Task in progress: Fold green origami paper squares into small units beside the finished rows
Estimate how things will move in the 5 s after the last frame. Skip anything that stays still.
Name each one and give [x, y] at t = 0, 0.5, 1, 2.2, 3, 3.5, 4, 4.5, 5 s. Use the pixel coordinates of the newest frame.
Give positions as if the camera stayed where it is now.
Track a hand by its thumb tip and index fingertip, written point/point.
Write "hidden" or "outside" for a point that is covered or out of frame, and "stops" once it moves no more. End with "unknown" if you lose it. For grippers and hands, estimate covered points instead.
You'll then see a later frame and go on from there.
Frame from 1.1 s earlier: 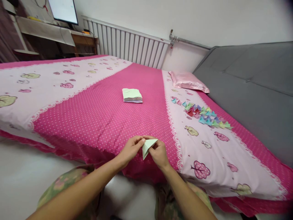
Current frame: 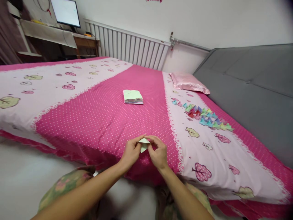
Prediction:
light green origami paper: [144, 144] [145, 142] [145, 143] [149, 143] [149, 145] [151, 144] [150, 146] [145, 140] [143, 144]
left hand: [144, 142]/[148, 136] [142, 139]/[147, 133] [148, 141]/[147, 130] [153, 147]/[151, 148] [153, 150]/[151, 152] [154, 151]/[151, 153] [154, 152]/[152, 154] [146, 139]/[146, 145] [145, 138]/[144, 143]
right hand: [149, 143]/[145, 137] [151, 145]/[145, 138] [149, 141]/[151, 136] [152, 138]/[150, 139] [152, 138]/[151, 146] [154, 137]/[153, 144] [152, 138]/[151, 145] [147, 141]/[147, 138] [147, 144]/[148, 137]

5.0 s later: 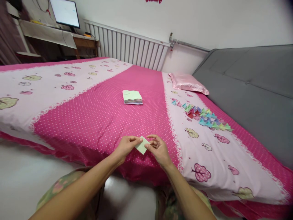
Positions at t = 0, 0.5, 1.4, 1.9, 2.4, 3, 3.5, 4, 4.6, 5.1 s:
left hand: [144, 139]/[143, 144] [142, 139]/[141, 143] [144, 140]/[145, 147] [146, 144]/[149, 142] [146, 142]/[149, 141] [146, 142]/[146, 146] [146, 141]/[145, 147] [142, 143]/[148, 141] [143, 143]/[149, 141] [145, 143]/[146, 145]
right hand: [146, 145]/[147, 137] [141, 157]/[140, 144] [144, 147]/[142, 146] [148, 142]/[143, 142] [147, 142]/[150, 133] [143, 146]/[145, 141] [144, 145]/[145, 139] [149, 142]/[149, 139] [151, 140]/[149, 137] [148, 143]/[148, 139]

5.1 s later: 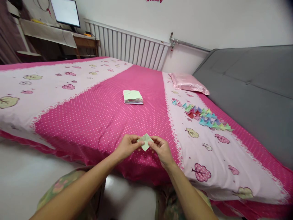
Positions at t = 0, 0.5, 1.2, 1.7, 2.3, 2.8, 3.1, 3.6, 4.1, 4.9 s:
left hand: [146, 143]/[147, 145] [145, 142]/[146, 142] [147, 145]/[145, 136] [145, 145]/[146, 144] [145, 137]/[148, 140] [146, 144]/[148, 138] [146, 140]/[146, 141] [148, 144]/[145, 144] [146, 146]/[144, 147] [147, 144]/[147, 136]

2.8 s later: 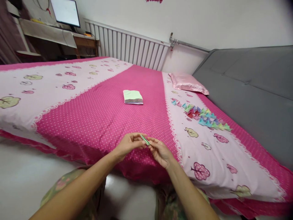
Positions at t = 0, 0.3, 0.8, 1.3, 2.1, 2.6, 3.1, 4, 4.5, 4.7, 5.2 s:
left hand: [146, 143]/[148, 137] [146, 140]/[146, 140] [148, 143]/[145, 144] [146, 145]/[144, 146] [147, 143]/[147, 136] [144, 146]/[148, 141] [147, 141]/[150, 138] [150, 147]/[148, 144] [150, 147]/[146, 150] [150, 147]/[145, 150] [149, 148]/[146, 155]
right hand: [149, 142]/[149, 138] [149, 140]/[146, 140] [147, 142]/[147, 140] [148, 143]/[148, 142] [148, 140]/[146, 135] [142, 148]/[143, 137] [149, 142]/[148, 138] [146, 143]/[149, 136] [148, 142]/[147, 142] [149, 141]/[148, 143] [148, 143]/[148, 146]

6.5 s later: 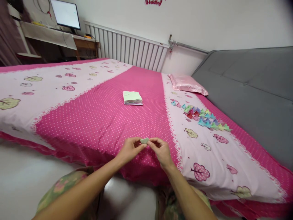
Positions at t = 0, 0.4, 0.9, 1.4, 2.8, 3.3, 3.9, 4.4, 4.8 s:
left hand: [147, 145]/[147, 145] [143, 141]/[144, 141] [144, 142]/[144, 142] [148, 145]/[146, 147] [141, 142]/[141, 145] [143, 145]/[146, 142] stops

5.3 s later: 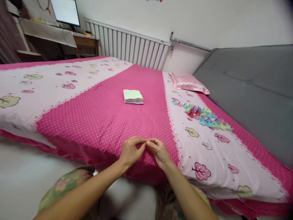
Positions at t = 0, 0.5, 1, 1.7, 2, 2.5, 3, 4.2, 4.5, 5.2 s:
left hand: [144, 143]/[148, 142] [143, 144]/[146, 143] [144, 144]/[146, 143] [145, 145]/[147, 144] [145, 145]/[147, 144] [145, 143]/[148, 142] [146, 139]/[145, 137] [140, 136]/[140, 136] stops
right hand: [148, 142]/[148, 141] [147, 143]/[147, 141] [147, 143]/[147, 142] [148, 143]/[147, 142] [148, 143]/[147, 143] [149, 142]/[148, 142] [152, 140]/[152, 138] [151, 143]/[145, 141] [146, 146]/[142, 140] [149, 143]/[146, 141]

